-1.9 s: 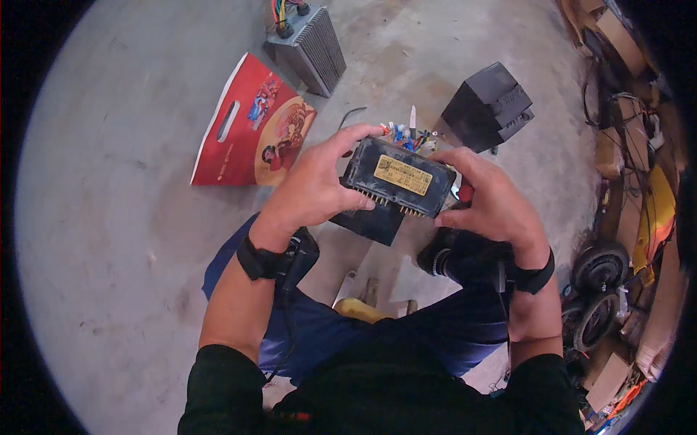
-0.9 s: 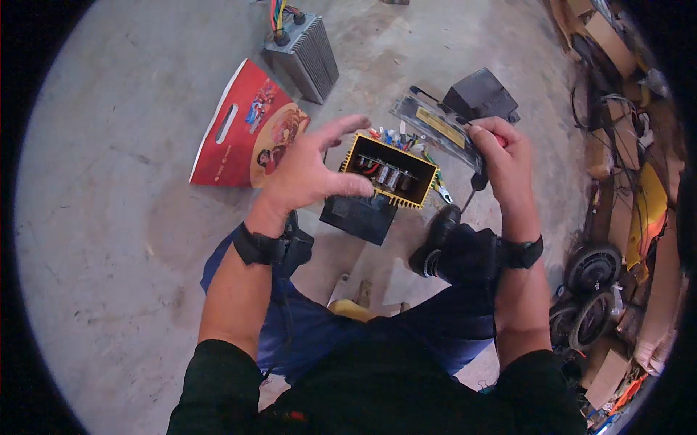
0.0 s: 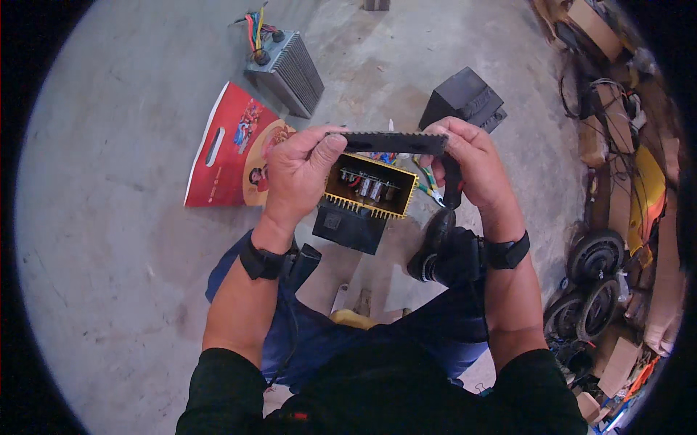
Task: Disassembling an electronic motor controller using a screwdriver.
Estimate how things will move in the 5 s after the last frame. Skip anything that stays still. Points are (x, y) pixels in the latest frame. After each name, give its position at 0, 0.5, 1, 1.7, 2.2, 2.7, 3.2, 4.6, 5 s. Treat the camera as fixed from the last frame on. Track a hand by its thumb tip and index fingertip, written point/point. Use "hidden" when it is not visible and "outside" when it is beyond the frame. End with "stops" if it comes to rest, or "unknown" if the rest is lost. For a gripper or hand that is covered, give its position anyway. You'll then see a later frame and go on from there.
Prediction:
black cover plate with yellow label: (388, 142) (385, 116) (385, 116) (383, 118) (365, 124) (368, 130) (379, 133) (389, 135) (388, 134)
black and red screwdriver: (452, 190) (453, 184) (450, 182) (448, 183) (437, 149) (435, 153) (441, 156) (450, 157) (452, 153)
left hand: (344, 138)/(346, 130) (335, 133)/(326, 104) (340, 142)/(329, 100) (341, 141)/(324, 95) (323, 147)/(302, 103) (327, 145)/(304, 105) (342, 150)/(323, 112) (344, 146)/(336, 121) (342, 145)/(339, 132)
right hand: (438, 132)/(426, 142) (443, 134)/(437, 136) (437, 133)/(434, 135) (427, 142)/(432, 146) (407, 148)/(419, 152) (407, 155)/(425, 156) (410, 154)/(426, 159) (422, 152)/(432, 157) (422, 149)/(429, 149)

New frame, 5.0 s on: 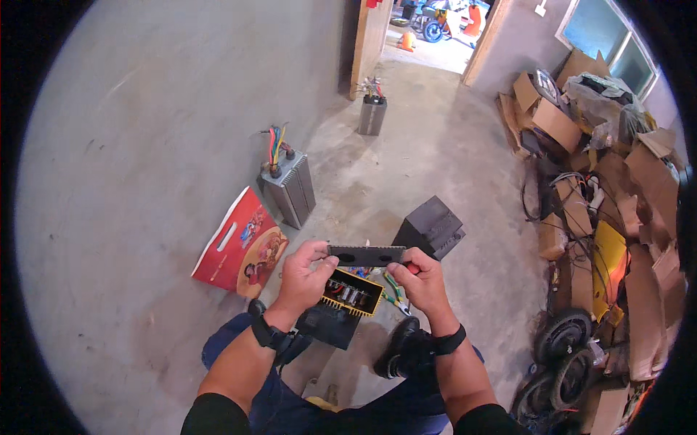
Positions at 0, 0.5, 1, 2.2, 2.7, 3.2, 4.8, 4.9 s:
black cover plate with yellow label: (366, 256) (367, 259) (366, 267) (355, 284) (358, 285) (369, 283) (354, 287) (354, 287)
black and red screwdriver: (412, 270) (410, 292) (412, 293) (406, 285) (409, 281) (420, 280) (408, 284) (408, 285)
left hand: (332, 261)/(331, 250) (333, 259)/(332, 252) (329, 263)/(334, 252) (326, 273)/(327, 256) (334, 293)/(333, 257) (329, 311)/(335, 257) stops
right hand: (389, 267)/(394, 267) (406, 267)/(399, 266) (403, 266)/(403, 250) (391, 281)/(391, 276) (394, 275)/(393, 274) (404, 274)/(404, 273) (389, 283)/(390, 279) (389, 282)/(390, 278)

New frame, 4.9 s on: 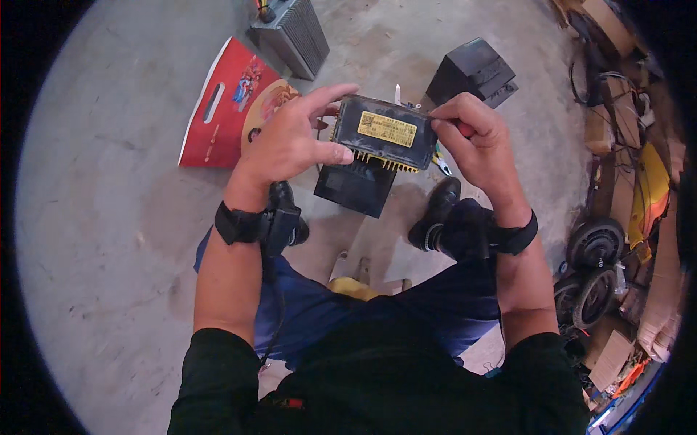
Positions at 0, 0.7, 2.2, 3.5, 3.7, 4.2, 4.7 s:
black and red screwdriver: (465, 130) (466, 128) (460, 135) (456, 145) (454, 144) (457, 145) (450, 144)
left hand: (352, 161)/(355, 91) (353, 156)/(354, 88) (350, 153)/(354, 88) (355, 132)/(351, 93) stops
right hand: (437, 125)/(438, 119) (440, 122)/(441, 118) (438, 127)/(441, 124) (432, 154)/(420, 119) (429, 155)/(415, 122) (434, 156)/(419, 128) (421, 153)/(418, 130)

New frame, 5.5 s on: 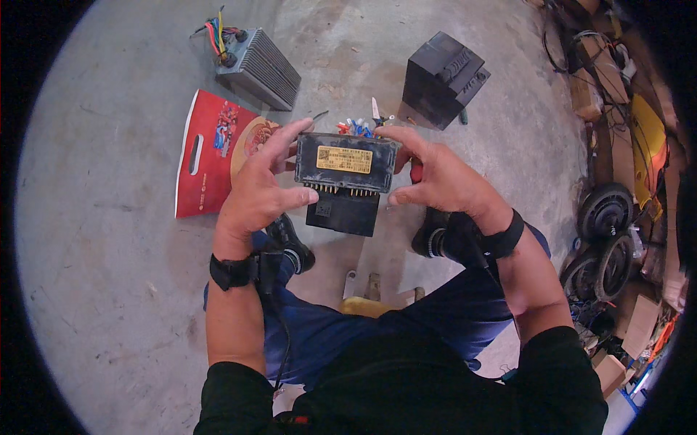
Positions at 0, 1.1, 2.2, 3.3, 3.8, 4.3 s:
black and red screwdriver: (416, 172) (413, 173) (431, 160) (506, 123) (509, 110) (507, 93)
left hand: (317, 202)/(307, 122) (316, 196)/(310, 125) (322, 199)/(311, 122) (314, 173)/(308, 128) stops
right hand: (398, 201)/(378, 130) (387, 203)/(377, 136) (413, 177)/(392, 127) (512, 95)/(512, 89) (526, 85)/(525, 90) (523, 83)/(521, 85)

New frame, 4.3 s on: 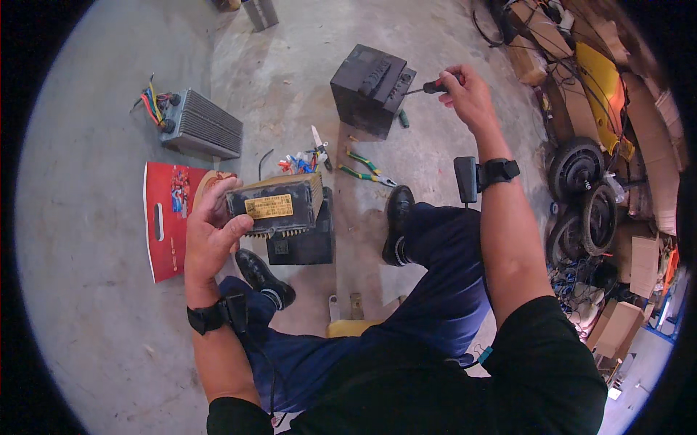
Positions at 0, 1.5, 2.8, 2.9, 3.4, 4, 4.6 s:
black and red screwdriver: (431, 87) (424, 80) (304, 125) (303, 137) (332, 126) (337, 116) (350, 153)
small screw: hidden hidden (212, 189) (223, 202) (224, 200) (225, 198) hidden
left hand: (250, 219)/(236, 180) (246, 220)/(233, 180) (210, 197)/(209, 184) (214, 200)/(216, 186) (223, 211)/(222, 196) (221, 207)/(226, 197) (225, 209)/(228, 200)
right hand: (444, 72)/(445, 74) (445, 64)/(443, 65) (361, 68)/(331, 78) (358, 75)/(328, 88) (386, 59)/(354, 72) (391, 59)/(363, 69) (396, 46)/(359, 48)

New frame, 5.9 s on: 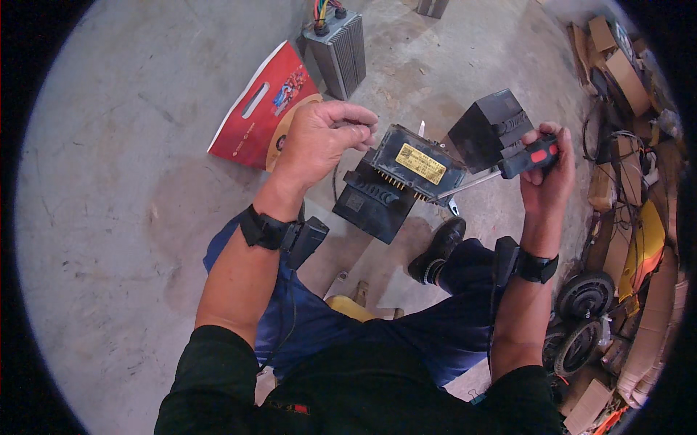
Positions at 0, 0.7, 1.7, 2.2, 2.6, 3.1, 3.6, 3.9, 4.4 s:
black and red screwdriver: (509, 167) (509, 168) (513, 179) (514, 179) (501, 136) (483, 108) (479, 112) (474, 113) (459, 119)
small screw: (374, 126) (374, 127) (390, 126) (393, 126) (393, 126) (393, 121) (395, 124) stops
left hand: (366, 131)/(374, 124) (371, 127)/(373, 119) (385, 132)/(384, 125) (388, 131)/(390, 123) (387, 133)/(390, 123) (388, 134)/(389, 124) (389, 134)/(393, 125) stops
right hand: (566, 131)/(541, 125) (568, 134)/(543, 127) (567, 137)/(543, 132) (571, 138)/(545, 131) (578, 115)/(545, 103) (567, 90)/(537, 76) (549, 92)/(529, 76) (541, 92)/(524, 78) (505, 122)/(507, 71)

